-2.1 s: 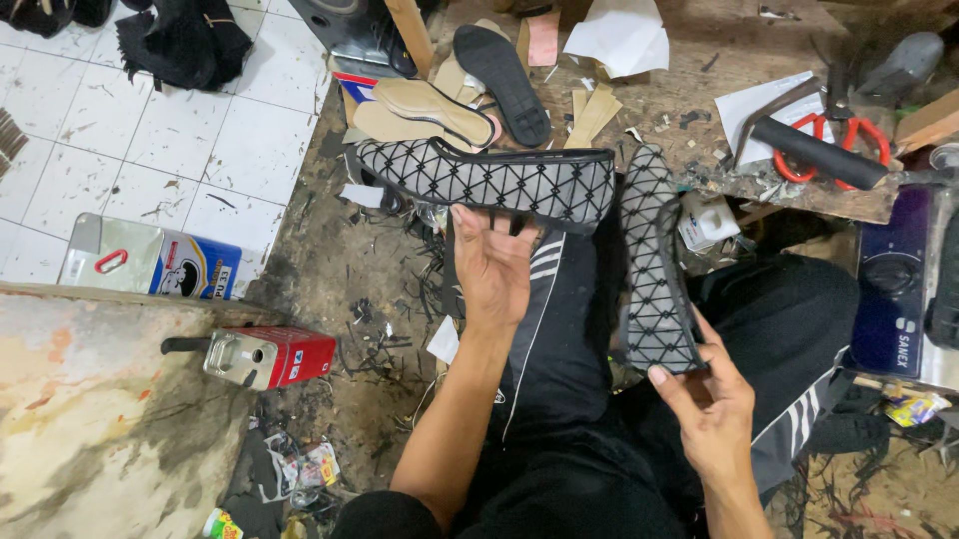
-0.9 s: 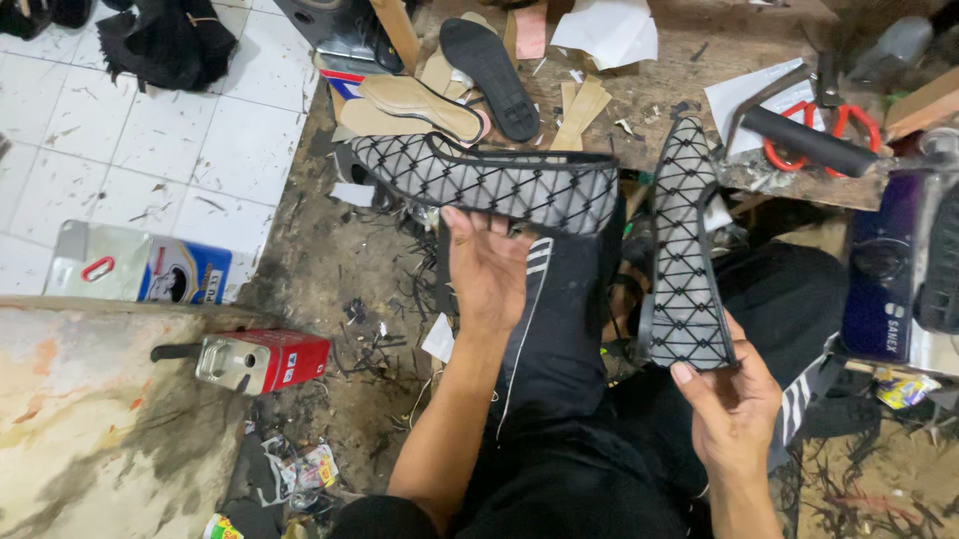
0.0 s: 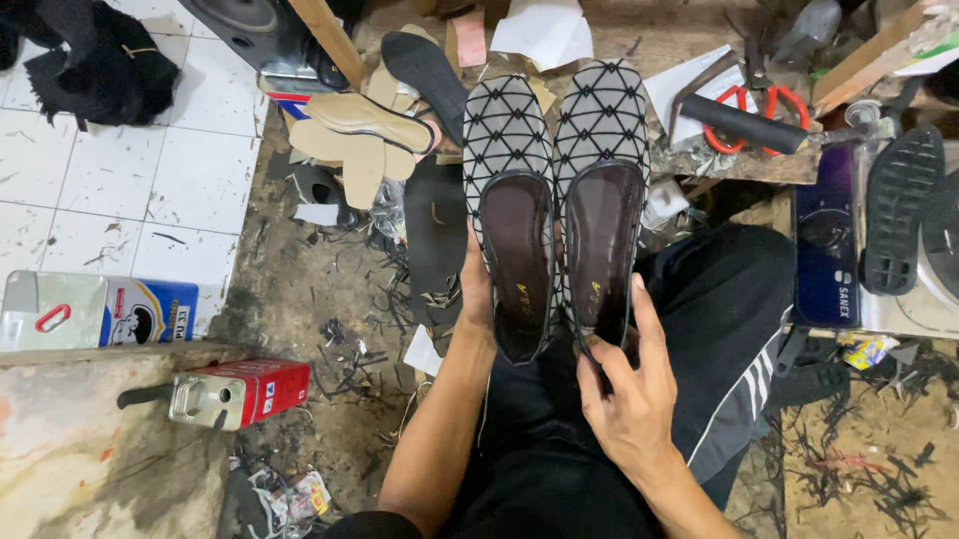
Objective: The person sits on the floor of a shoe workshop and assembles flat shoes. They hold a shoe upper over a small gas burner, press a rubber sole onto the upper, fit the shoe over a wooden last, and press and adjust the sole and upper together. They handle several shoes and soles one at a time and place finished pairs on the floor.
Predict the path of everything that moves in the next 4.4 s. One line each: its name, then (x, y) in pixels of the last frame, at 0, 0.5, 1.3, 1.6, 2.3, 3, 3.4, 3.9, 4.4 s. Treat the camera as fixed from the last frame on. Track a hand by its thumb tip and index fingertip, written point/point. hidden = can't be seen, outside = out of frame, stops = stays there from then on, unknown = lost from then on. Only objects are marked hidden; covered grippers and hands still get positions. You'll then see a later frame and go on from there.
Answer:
gray flat shoe with black lattice pattern: (511, 217) (508, 221) (525, 250) (512, 256) (570, 263) (565, 229) (573, 213) (540, 213) (538, 224)
gray flat shoe with black lattice pattern: (602, 207) (590, 208) (604, 257) (599, 267) (685, 200) (698, 210) (690, 219) (643, 208) (676, 199)
left hand: (468, 221)/(533, 206) (467, 225)/(530, 209) (471, 257)/(539, 233) (452, 247)/(520, 222) (480, 312)/(506, 265) (507, 201)/(603, 203) (509, 197)/(599, 195) (530, 201)/(612, 209) (456, 231)/(528, 203)
right hand: (581, 351)/(589, 338) (580, 351)/(584, 331) (553, 425)/(557, 400) (565, 429)/(571, 406) (649, 370)/(688, 351) (669, 366)/(711, 373) (635, 369)/(817, 374) (624, 363)/(764, 386) (644, 363)/(671, 347)

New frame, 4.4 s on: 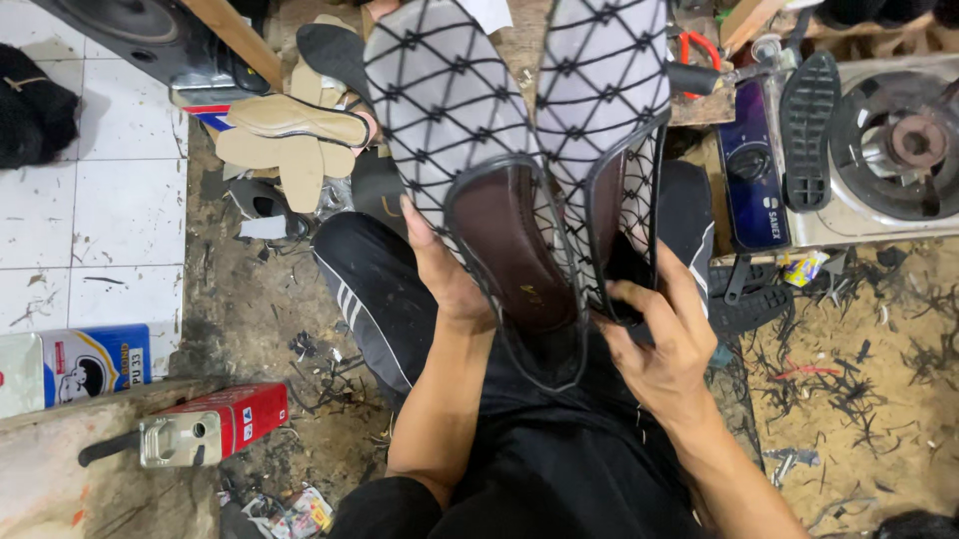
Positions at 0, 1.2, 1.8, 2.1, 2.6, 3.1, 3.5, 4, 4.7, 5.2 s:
gray flat shoe with black lattice pattern: (482, 195) (422, 314) (411, 307) (392, 278) (308, 144) outside outside hidden hidden outside
gray flat shoe with black lattice pattern: (607, 150) (545, 293) (530, 287) (484, 217) (351, 62) outside hidden hidden hidden outside
left hand: (403, 214)/(469, 175) (415, 292)/(487, 270) (371, 296)/(415, 256) (339, 257)/(397, 221) (255, 163)/(298, 103) outside outside unknown
right hand: (603, 310)/(624, 290) (638, 246)/(644, 207) (641, 267)/(631, 186) (587, 299)/(583, 272) (459, 173)/(457, 150) unknown

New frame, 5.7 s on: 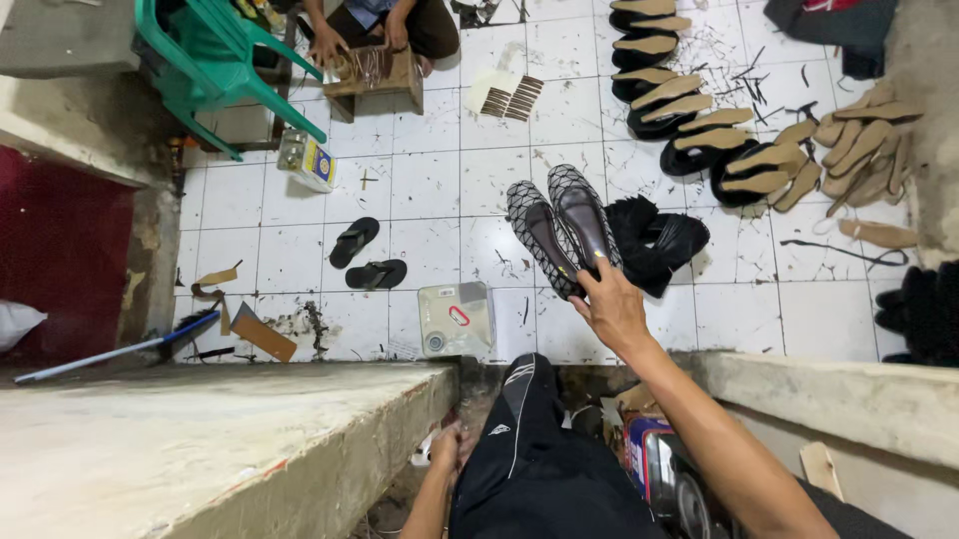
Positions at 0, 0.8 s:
gray flat shoe with black lattice pattern: (541, 240) (511, 174)
gray flat shoe with black lattice pattern: (584, 222) (528, 148)
left hand: (461, 408)/(471, 403) (471, 286)/(474, 283)
right hand: (572, 301)/(582, 281) (540, 187)/(531, 170)

